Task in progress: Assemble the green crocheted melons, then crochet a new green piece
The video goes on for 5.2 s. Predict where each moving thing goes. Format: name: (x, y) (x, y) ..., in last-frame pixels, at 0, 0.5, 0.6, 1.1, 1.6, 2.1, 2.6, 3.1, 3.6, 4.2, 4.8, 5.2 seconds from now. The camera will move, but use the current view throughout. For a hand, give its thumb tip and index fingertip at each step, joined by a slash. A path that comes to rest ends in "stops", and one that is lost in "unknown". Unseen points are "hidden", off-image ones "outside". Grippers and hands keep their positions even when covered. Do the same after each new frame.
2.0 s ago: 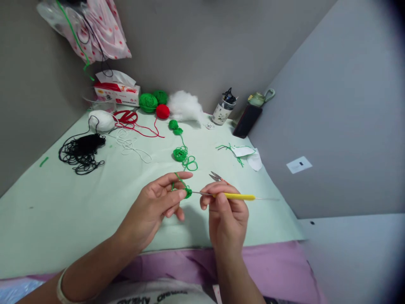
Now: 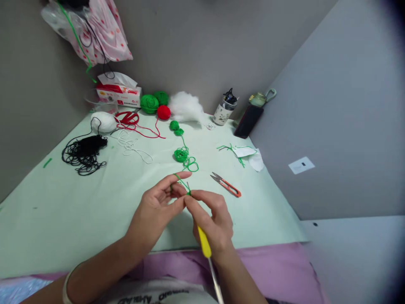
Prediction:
yellow-handled crochet hook: (203, 239) (227, 207) (226, 210) (226, 201) (237, 204) (235, 217) (204, 230) (226, 194) (230, 187) (200, 236) (222, 207) (227, 201)
left hand: (193, 194)/(191, 175) (194, 196)/(195, 180) (195, 195)/(194, 177) (196, 196)/(196, 182) (189, 195)/(191, 178) (190, 190)/(192, 177) (192, 190)/(195, 175) (193, 189)/(193, 173) (189, 189)/(190, 174) (190, 188)/(190, 171) (194, 193)/(193, 175) (196, 194)/(192, 173)
right hand: (192, 207)/(181, 198) (203, 197)/(194, 194) (200, 200)/(191, 194) (206, 194)/(198, 192) (212, 199)/(203, 197) (207, 202)/(198, 196) (194, 205)/(185, 195) (204, 188)/(196, 186) (217, 185)/(205, 188) (190, 204)/(178, 195) (198, 198)/(189, 193) (206, 195)/(199, 192)

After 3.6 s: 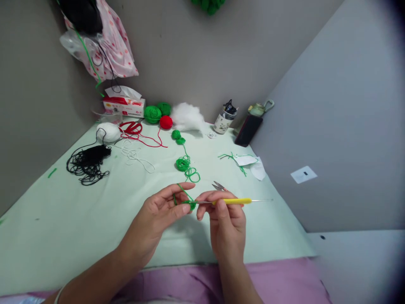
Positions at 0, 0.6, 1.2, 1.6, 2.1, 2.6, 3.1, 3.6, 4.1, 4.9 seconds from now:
yellow-handled crochet hook: (233, 201) (203, 252) (225, 221) (230, 215) (243, 227) (232, 207) (233, 248) (233, 225) (235, 214) (232, 208)
small green crochet piece in progress: (192, 205) (190, 203) (193, 208) (193, 209) (192, 207) (196, 212) (194, 212) (196, 212) (194, 212) (191, 209)
left hand: (192, 202)/(193, 187) (193, 201)/(192, 183) (197, 207)/(195, 187) (199, 207)/(195, 185) (195, 205)/(190, 183) (199, 211)/(193, 182) (198, 213)/(191, 183) (201, 211)/(198, 189) (197, 206)/(198, 194) (200, 211)/(200, 188)
right hand: (220, 199)/(208, 201) (193, 217)/(181, 209) (201, 211)/(192, 207) (209, 208)/(202, 206) (220, 213)/(209, 209) (219, 204)/(210, 207) (205, 226)/(194, 218) (208, 212)/(200, 211) (215, 208)/(205, 209) (220, 204)/(210, 206)

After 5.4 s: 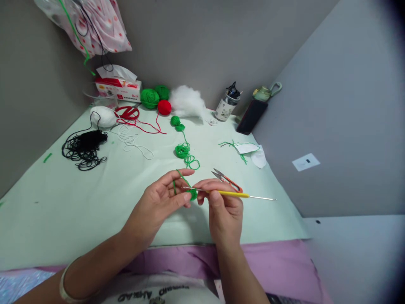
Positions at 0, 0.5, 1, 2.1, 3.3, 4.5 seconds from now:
yellow-handled crochet hook: (230, 193) (238, 190) (227, 245) (236, 194) (230, 194) (235, 201)
right hand: (211, 190)/(202, 189) (222, 189)/(211, 193) (200, 212)/(189, 207) (220, 190)/(210, 192) (214, 190)/(205, 191) (215, 194)/(205, 195)

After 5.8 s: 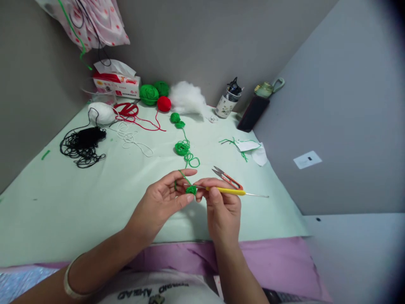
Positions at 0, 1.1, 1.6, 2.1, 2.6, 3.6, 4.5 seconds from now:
yellow-handled crochet hook: (227, 191) (241, 204) (242, 204) (245, 207) (244, 203) (246, 204) (232, 196)
left hand: (196, 194)/(195, 172) (191, 185)/(193, 173) (192, 186)/(192, 172) (192, 188)/(192, 164) (192, 188)/(195, 173) (193, 189)/(192, 191) (197, 194)/(192, 171)
right hand: (211, 187)/(203, 184) (219, 194)/(209, 194) (218, 194)/(207, 194) (219, 197)/(206, 199) (222, 196)/(213, 195) (222, 197)/(212, 196) (217, 191)/(208, 192)

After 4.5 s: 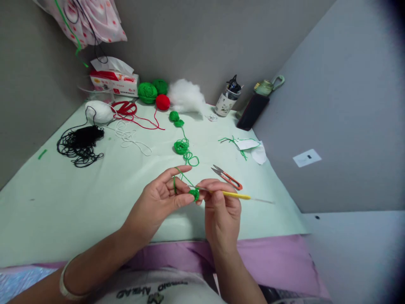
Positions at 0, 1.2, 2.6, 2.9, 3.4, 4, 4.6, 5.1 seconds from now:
yellow-handled crochet hook: (232, 195) (239, 225) (232, 196) (214, 224) (229, 192) (232, 192) (243, 206) (242, 209)
left hand: (196, 193)/(191, 170) (196, 191)/(192, 171) (197, 193)/(199, 177) (198, 189)/(198, 173) (198, 193)/(198, 175) (196, 191)/(195, 175) stops
right hand: (216, 190)/(208, 191) (210, 206)/(199, 200) (211, 189)/(204, 187) (196, 199)/(189, 192) (209, 187)/(202, 184) (213, 188)/(206, 187) (219, 195)/(209, 193) (215, 196)/(206, 194)

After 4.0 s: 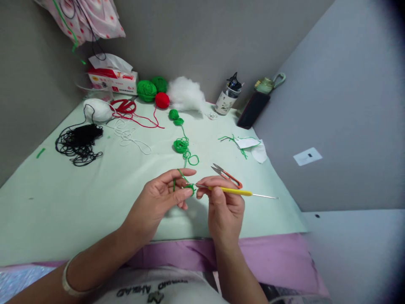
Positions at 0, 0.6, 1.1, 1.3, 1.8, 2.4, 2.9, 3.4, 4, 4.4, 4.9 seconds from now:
yellow-handled crochet hook: (232, 191) (243, 205) (242, 208) (242, 210) (233, 210) (243, 211) (234, 186) (231, 190) (232, 185) (236, 188) (239, 196)
left hand: (195, 189)/(195, 174) (193, 185)/(192, 173) (193, 186)/(194, 176) (193, 186)/(194, 177) (194, 185)/(195, 177) (193, 184)/(195, 175) (199, 191)/(196, 166) (197, 194)/(190, 160) (194, 188)/(186, 160) stops
right hand: (213, 187)/(206, 186) (219, 194)/(209, 191) (215, 194)/(205, 192) (214, 195)/(204, 191) (210, 197)/(201, 191) (214, 198)/(205, 194) (222, 185)/(212, 189) (214, 186)/(206, 187) (219, 182)/(210, 186) (221, 183)/(211, 187) (219, 190)/(209, 189)

